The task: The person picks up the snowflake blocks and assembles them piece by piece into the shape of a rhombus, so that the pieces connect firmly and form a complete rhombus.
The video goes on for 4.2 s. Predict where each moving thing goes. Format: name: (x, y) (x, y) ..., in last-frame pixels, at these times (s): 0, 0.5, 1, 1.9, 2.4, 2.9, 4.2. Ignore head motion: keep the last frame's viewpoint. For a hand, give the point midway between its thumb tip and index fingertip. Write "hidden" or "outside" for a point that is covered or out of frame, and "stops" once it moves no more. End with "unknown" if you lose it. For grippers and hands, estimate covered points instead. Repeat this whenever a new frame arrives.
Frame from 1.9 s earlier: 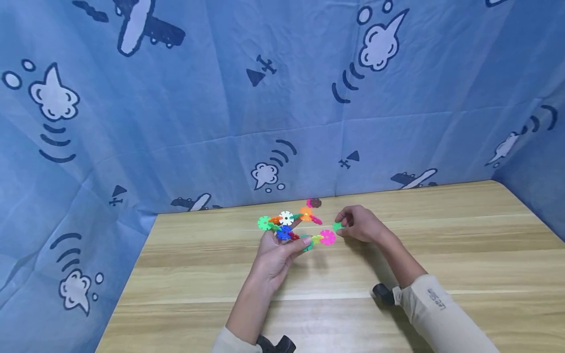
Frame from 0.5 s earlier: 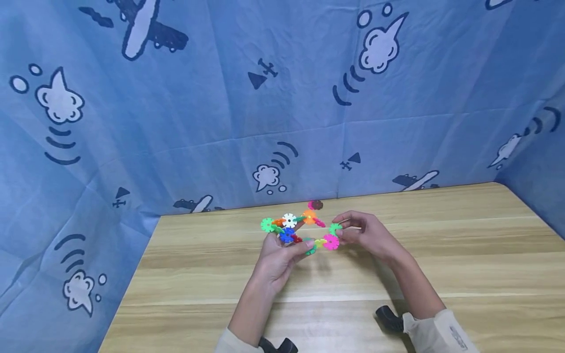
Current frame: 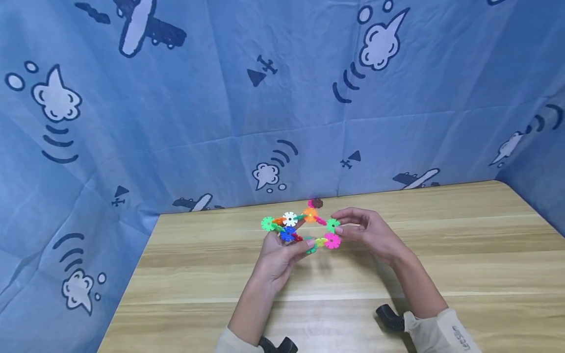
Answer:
multicolored snowflake block assembly: (299, 230) (299, 231) (301, 231) (307, 236) stops
green snowflake block: (333, 226) (332, 227) (331, 227) (342, 230) (341, 240) (341, 234) (344, 240)
left hand: (316, 231) (317, 232) (318, 231) (324, 236) (327, 243) (325, 239) (329, 242)
right hand: (344, 225) (345, 227) (343, 227) (347, 232) (348, 239) (346, 227) (345, 230)

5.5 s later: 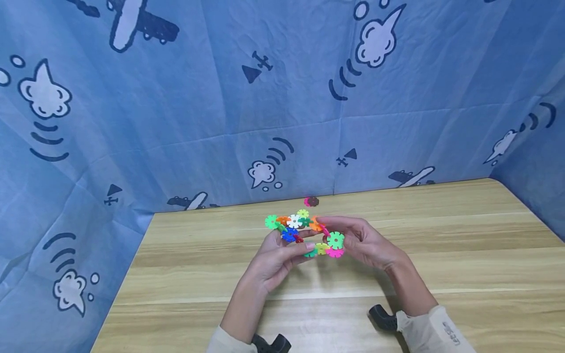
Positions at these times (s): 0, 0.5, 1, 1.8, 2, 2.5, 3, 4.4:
green snowflake block: (335, 240) (336, 242) (338, 241) (338, 239) (338, 238) (338, 237) (334, 231) (332, 222)
left hand: (320, 234) (322, 237) (325, 238) (328, 241) (329, 241) (329, 241) (322, 232) (303, 220)
right hand: (337, 230) (338, 233) (340, 233) (340, 230) (340, 229) (341, 227) (339, 220) (339, 218)

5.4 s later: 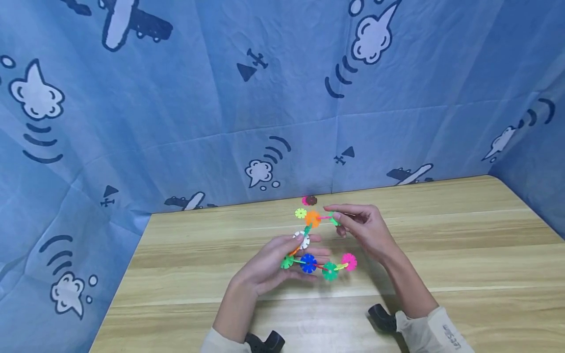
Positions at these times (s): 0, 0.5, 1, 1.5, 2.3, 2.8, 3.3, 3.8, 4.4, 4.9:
multicolored snowflake block assembly: (315, 250) (311, 262) (310, 268) (310, 269) (305, 254) stops
green snowflake block: (334, 220) (323, 229) (320, 233) (318, 236) (307, 221) (301, 220) (301, 221) (303, 222) stops
brown snowflake block: (312, 200) (312, 200) (312, 200) (312, 200) (311, 200) (307, 209) (306, 210) (314, 210) (318, 214) (318, 216)
left hand: (325, 238) (322, 235) (318, 240) (323, 239) (309, 225) (304, 222) (306, 225) (309, 225) (311, 227) (314, 227)
right hand: (337, 215) (329, 223) (323, 227) (320, 229) (323, 203) (323, 206) (320, 212) (327, 210) (331, 212) (331, 214)

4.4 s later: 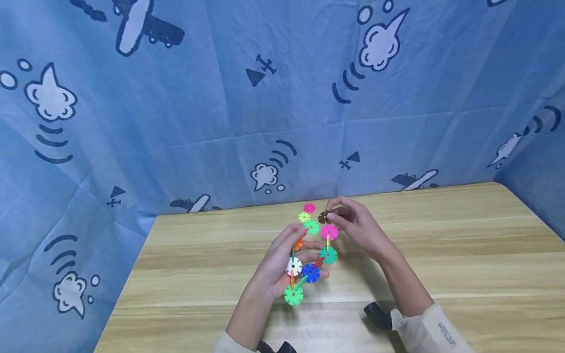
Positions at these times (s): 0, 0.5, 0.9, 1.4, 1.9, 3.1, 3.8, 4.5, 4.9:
multicolored snowflake block assembly: (309, 260) (309, 260) (310, 262) (309, 264) (308, 264) (294, 252) (297, 252) stops
green snowflake block: (312, 227) (312, 228) (313, 230) (313, 232) (310, 234) (291, 219) (293, 219) (298, 222) (298, 224)
brown snowflake block: (324, 217) (325, 219) (322, 222) (321, 225) (318, 226) (298, 209) (300, 209) (304, 212) (305, 214)
yellow snowflake block: (304, 217) (304, 217) (304, 217) (304, 217) (304, 217) hidden hidden (318, 220) (319, 216)
left hand: (317, 230) (320, 230) (322, 231) (320, 234) (319, 235) (299, 222) (301, 221) (305, 224) (305, 224)
right hand: (337, 215) (336, 217) (334, 221) (334, 225) (332, 226) (317, 221) (320, 229) (331, 224) (329, 218)

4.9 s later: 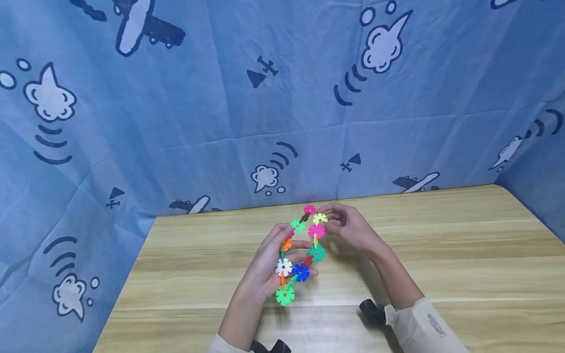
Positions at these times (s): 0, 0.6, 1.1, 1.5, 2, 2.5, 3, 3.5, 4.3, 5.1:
multicolored snowflake block assembly: (298, 259) (300, 260) (303, 262) (305, 267) (307, 269) (311, 271) (312, 271) (302, 259) stops
green snowflake block: (298, 227) (300, 227) (305, 229) (310, 233) (311, 235) (311, 236) (312, 235) (299, 227) stops
brown snowflake block: (305, 217) (308, 218) (312, 221) (319, 225) (319, 227) (318, 228) (320, 226) (305, 218) stops
yellow snowflake block: (320, 219) (322, 216) (324, 215) (325, 216) (325, 219) (322, 220) (325, 220) (311, 210) stops
magenta snowflake block: (310, 210) (310, 210) (310, 210) (310, 210) (310, 210) (310, 210) (310, 210) hidden hidden (333, 235)
left hand: (305, 227) (310, 227) (313, 230) (316, 234) (317, 235) (320, 238) (320, 238) (307, 228) stops
right hand: (330, 221) (331, 216) (332, 213) (330, 214) (330, 211) (329, 212) (332, 208) (326, 206) (337, 230) (340, 235)

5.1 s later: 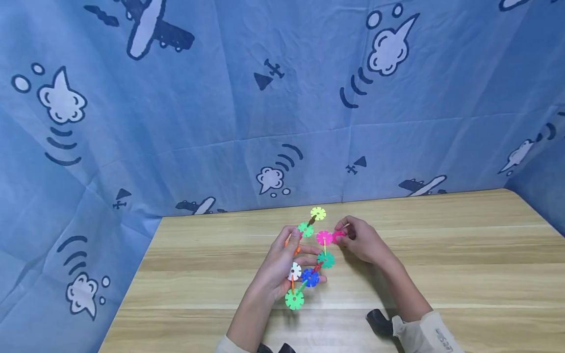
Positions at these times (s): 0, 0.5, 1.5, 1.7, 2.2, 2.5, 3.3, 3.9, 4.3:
brown snowflake block: (312, 221) (313, 220) (313, 221) (314, 222) (314, 221) (318, 224) (323, 225) (322, 229) (314, 221)
yellow snowflake block: (318, 213) (318, 213) (319, 213) (320, 213) (318, 213) (325, 216) (335, 219) (330, 222) (322, 213)
magenta snowflake block: (338, 236) (337, 228) (326, 225) (326, 225) (325, 224) (328, 226) (313, 290) stops
right hand: (345, 236) (345, 229) (342, 228) (340, 228) (337, 226) (335, 217) (342, 218) (336, 221) (341, 209)

